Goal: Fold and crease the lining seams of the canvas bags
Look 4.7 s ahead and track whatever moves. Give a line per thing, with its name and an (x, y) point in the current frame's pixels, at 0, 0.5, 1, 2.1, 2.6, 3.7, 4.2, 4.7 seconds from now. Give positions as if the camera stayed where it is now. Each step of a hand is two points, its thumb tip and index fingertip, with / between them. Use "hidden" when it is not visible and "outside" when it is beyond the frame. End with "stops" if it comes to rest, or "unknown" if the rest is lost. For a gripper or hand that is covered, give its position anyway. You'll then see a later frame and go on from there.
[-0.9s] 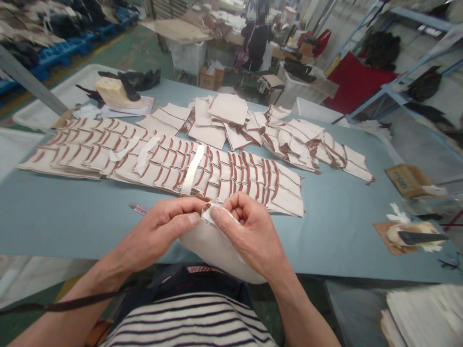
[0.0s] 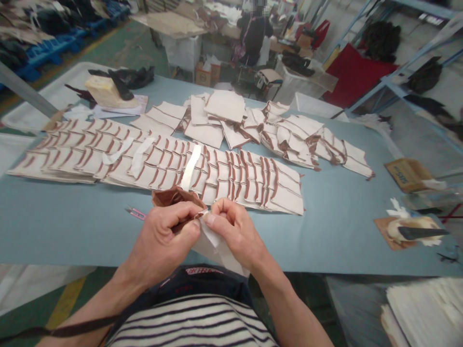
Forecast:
cream canvas bag with brown lining: (207, 246) (207, 252) (212, 252) (199, 248) (201, 253) (196, 244) (200, 258) (196, 266)
white fabric strip: (210, 232) (227, 252) (222, 226) (216, 262) (216, 275) (206, 263) (216, 278) (214, 296)
left hand: (198, 220)/(205, 234) (197, 215)/(205, 231) (213, 211)/(207, 228) (209, 210)/(211, 224) (208, 217)/(196, 230) unknown
right hand: (201, 219)/(214, 225) (200, 212)/(219, 223) (211, 227)/(219, 226) (217, 226)/(216, 191) (194, 236)/(227, 222) (207, 215)/(218, 224) (215, 236)/(224, 239) (216, 245)/(226, 251)

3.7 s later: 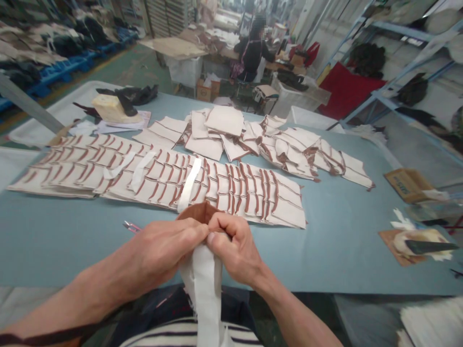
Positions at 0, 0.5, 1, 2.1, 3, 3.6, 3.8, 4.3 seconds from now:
cream canvas bag with brown lining: (195, 272) (200, 290) (195, 301) (193, 314) (196, 313) (193, 327) (196, 323) outside
white fabric strip: (206, 294) (216, 314) (214, 339) outside (218, 340) outside outside outside
right hand: (207, 239)/(218, 248) (215, 265)/(225, 265) (217, 275)/(227, 282) (196, 276)/(218, 291) (211, 270)/(221, 278) (208, 270)/(221, 287) (212, 273)/(222, 289) (176, 341)/(220, 309)

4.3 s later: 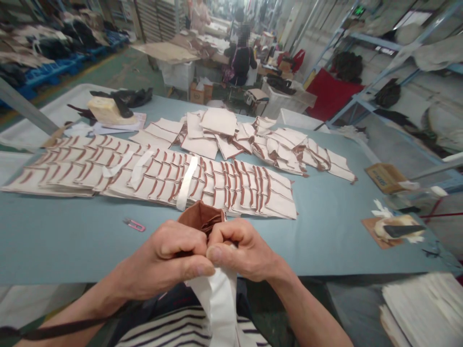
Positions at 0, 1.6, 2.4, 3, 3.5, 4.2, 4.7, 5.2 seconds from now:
cream canvas bag with brown lining: (206, 284) (212, 264) (213, 279) (195, 265) (197, 263) (200, 262) (187, 257) (162, 246)
white fabric strip: (221, 308) (166, 255) hidden hidden hidden hidden hidden hidden
left hand: (217, 263)/(180, 273) (166, 209)/(171, 227) (210, 219)/(210, 241) (204, 216)/(202, 238) (202, 223)/(203, 238) (198, 215)/(198, 229) (176, 215)/(176, 232) (149, 223)/(149, 234)
right hand: (191, 269)/(222, 262) (239, 241)/(247, 236) (214, 241)/(234, 233) (217, 215)/(215, 221) (210, 218)/(215, 224) (211, 217)/(212, 220) (195, 225)/(201, 228) (169, 225)/(180, 220)

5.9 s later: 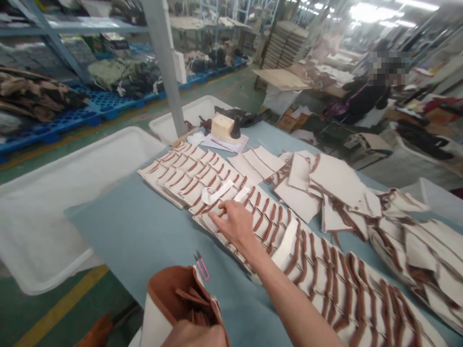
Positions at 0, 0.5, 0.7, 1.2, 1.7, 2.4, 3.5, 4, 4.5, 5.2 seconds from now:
white fabric strip: (217, 193) (214, 190) (217, 194) outside hidden hidden hidden hidden hidden hidden
right hand: (213, 215)/(219, 211) (204, 195)/(205, 199) (210, 201)/(217, 208) outside unknown

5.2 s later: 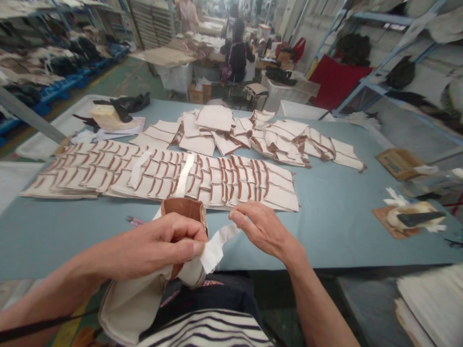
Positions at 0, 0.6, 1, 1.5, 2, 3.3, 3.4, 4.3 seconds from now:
cream canvas bag with brown lining: (156, 281) (157, 283) (145, 284) (151, 274) (163, 266) (183, 241) (184, 240) (153, 261)
white fabric strip: (221, 241) (207, 255) (208, 252) (212, 234) (210, 240) (211, 247) (210, 247) (216, 219)
left hand: (220, 250)/(192, 268) (210, 245)/(192, 264) (196, 249)/(174, 270) (202, 245)/(197, 253) (195, 238)/(188, 261) (180, 247)/(205, 237) (180, 246)/(205, 235) (190, 226)/(177, 238)
right hand: (228, 211)/(235, 226) (219, 222)/(203, 232) (182, 274)/(211, 267) (209, 213)/(218, 236) (205, 227)/(210, 244) (212, 256)/(201, 242) (210, 256)/(199, 239) (216, 206)/(212, 232)

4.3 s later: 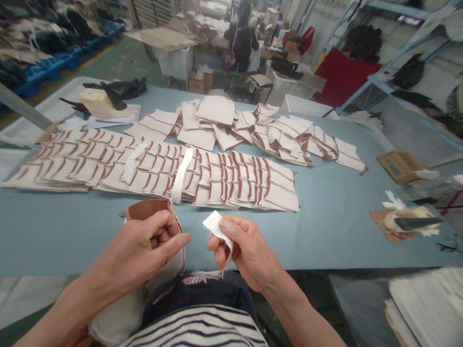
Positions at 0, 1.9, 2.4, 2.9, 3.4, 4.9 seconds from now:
cream canvas bag with brown lining: (145, 275) (199, 225) (200, 227) (192, 239) (191, 245) (189, 244)
white fabric strip: hidden (163, 214) (151, 222) (136, 231) hidden hidden
white fabric strip: (218, 229) (233, 154) (212, 153) (192, 171) (194, 184) (205, 185)
left hand: (188, 233)/(173, 246) (165, 148)/(180, 205) unknown
right hand: (219, 216)/(212, 243) (233, 146)/(239, 169) (212, 142)/(219, 164) (196, 171)/(196, 180) (198, 189)/(190, 195) (207, 177)/(209, 186)

